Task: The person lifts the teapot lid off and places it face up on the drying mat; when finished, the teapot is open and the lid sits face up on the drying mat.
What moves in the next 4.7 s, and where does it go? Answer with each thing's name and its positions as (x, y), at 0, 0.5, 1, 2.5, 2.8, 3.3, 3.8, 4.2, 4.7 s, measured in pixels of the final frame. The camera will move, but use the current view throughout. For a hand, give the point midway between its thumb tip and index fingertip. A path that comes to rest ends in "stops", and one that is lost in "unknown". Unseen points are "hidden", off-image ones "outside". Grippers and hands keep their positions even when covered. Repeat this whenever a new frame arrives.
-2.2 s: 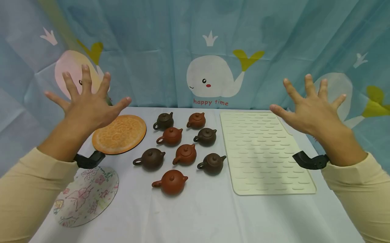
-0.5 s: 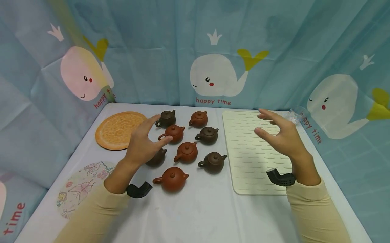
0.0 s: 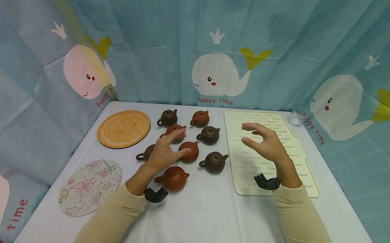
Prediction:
dark brown teapot lid: (215, 158) (215, 158) (215, 158) (217, 156) (221, 152) (225, 152) (235, 148) (254, 146) (278, 149)
left hand: (184, 140) (197, 153) (201, 161) stops
right hand: (241, 133) (224, 143) (217, 151) (217, 156) (223, 155) (225, 149) (234, 148) (252, 147) (276, 151)

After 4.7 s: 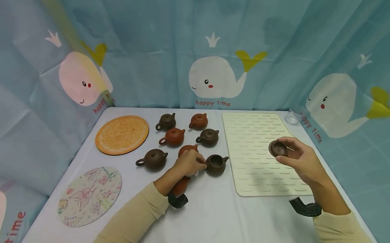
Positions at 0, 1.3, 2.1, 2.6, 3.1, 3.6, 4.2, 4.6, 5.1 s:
dark brown teapot lid: (278, 148) (299, 173) (297, 173) stops
left hand: (203, 166) (203, 166) (203, 166) (201, 165) (190, 157) (172, 158) (157, 167) (156, 174) (157, 182)
right hand: (275, 151) (295, 173) (292, 174) (302, 168) (297, 160) (279, 155) (257, 151) (242, 153) (222, 158)

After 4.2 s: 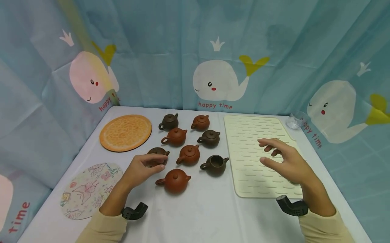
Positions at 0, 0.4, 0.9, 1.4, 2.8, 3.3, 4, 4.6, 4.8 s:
larger red clay teapot lid: (175, 177) (175, 177) (175, 177) (175, 177) (174, 177) (176, 176) (178, 170) (182, 167) (182, 169)
left hand: (159, 164) (157, 171) (158, 179) (159, 182) stops
right hand: (257, 152) (242, 153) (223, 157) (202, 163) (167, 179) (172, 175) (178, 170) (180, 165) (179, 165)

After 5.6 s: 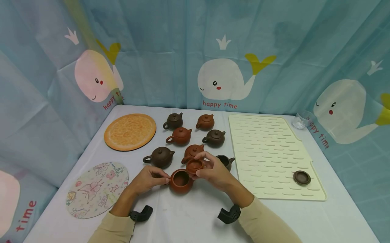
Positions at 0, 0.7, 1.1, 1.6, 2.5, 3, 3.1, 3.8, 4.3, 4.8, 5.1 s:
larger red clay teapot lid: (194, 167) (220, 164) (236, 162) (258, 164) (277, 175) (277, 179) stops
left hand: (164, 182) (164, 182) (164, 182) (164, 182) (164, 182) (164, 182) (165, 182) (164, 181) (168, 166) (178, 155) (179, 156)
right hand: (191, 167) (214, 165) (231, 163) (255, 164) (273, 174) (273, 179) (273, 180) (275, 178) (280, 161) (254, 141) (228, 136)

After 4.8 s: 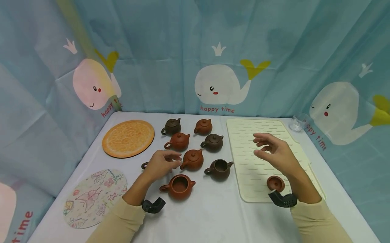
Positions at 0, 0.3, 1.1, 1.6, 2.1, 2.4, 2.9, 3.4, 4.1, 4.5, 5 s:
right hand: (251, 144) (226, 140) (194, 147) (189, 153) (189, 155) (187, 156) (188, 155) (189, 153) (193, 147) stops

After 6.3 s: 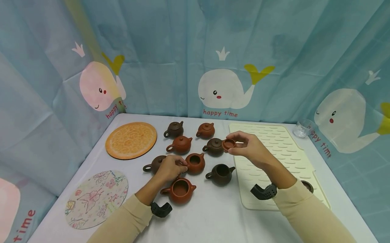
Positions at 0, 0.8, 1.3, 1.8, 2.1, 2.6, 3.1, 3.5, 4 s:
small red clay teapot lid: (229, 144) (269, 148) (291, 151) (298, 160) (298, 163) (298, 168) (297, 171) (295, 173) (295, 174)
right hand: (225, 146) (266, 150) (289, 153) (295, 160) (295, 163) (294, 168) (294, 171) (292, 173) (294, 169)

